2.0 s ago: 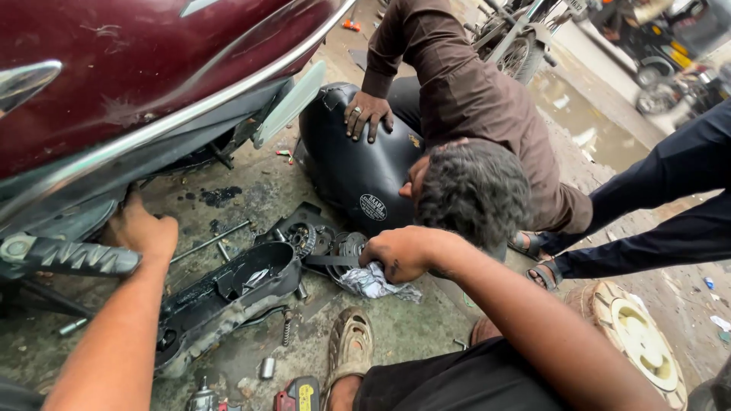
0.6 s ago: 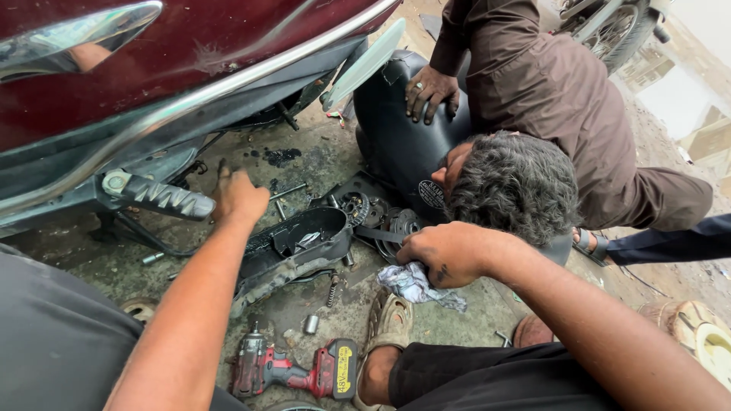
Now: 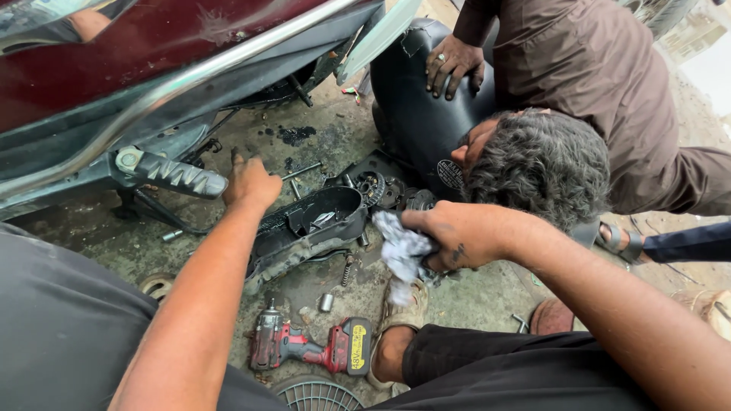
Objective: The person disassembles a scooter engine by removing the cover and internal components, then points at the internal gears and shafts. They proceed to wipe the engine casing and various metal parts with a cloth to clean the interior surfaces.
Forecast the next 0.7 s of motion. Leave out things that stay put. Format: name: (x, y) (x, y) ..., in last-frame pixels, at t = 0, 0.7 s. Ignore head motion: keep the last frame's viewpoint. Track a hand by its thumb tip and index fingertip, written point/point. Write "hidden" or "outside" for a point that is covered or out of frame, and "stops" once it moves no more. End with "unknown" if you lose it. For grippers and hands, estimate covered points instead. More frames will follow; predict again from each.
crumpled white-grey cloth: (402, 248) (320, 178)
left hand: (272, 180)/(258, 159) (321, 123)/(323, 131)
right hand: (434, 266)/(408, 228) (304, 206)/(308, 128)

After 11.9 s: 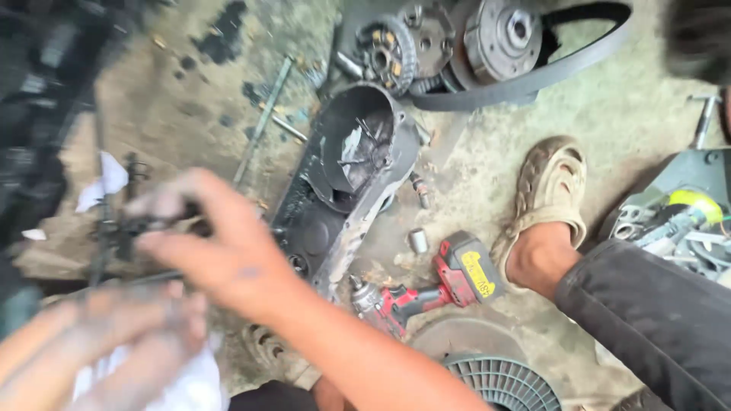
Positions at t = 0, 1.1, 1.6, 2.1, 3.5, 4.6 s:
crumpled white-grey cloth: (171, 379) outside (47, 251) (146, 312) (166, 306) (4, 162)
left hand: (191, 360)/(179, 306) outside (59, 245)/(99, 209) (119, 275)/(95, 251) (162, 285)/(124, 231) (30, 205)/outside
right hand: (150, 244)/(161, 221) outside (105, 305)/(42, 263) (34, 78)/outside (50, 86)/outside (80, 120)/(39, 59)

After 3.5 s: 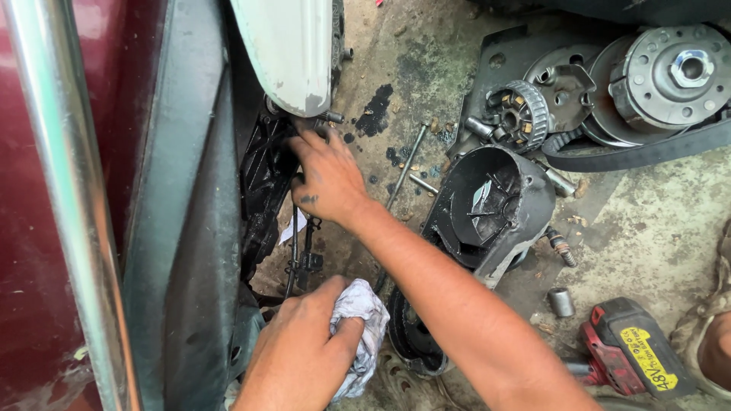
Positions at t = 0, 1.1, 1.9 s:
crumpled white-grey cloth: (359, 329) (300, 244) (280, 398)
left hand: (359, 316)/(337, 276) (312, 269)/(265, 227) (216, 348)/(332, 327)
right hand: (303, 184)/(293, 135) (330, 222)/(312, 188) outside

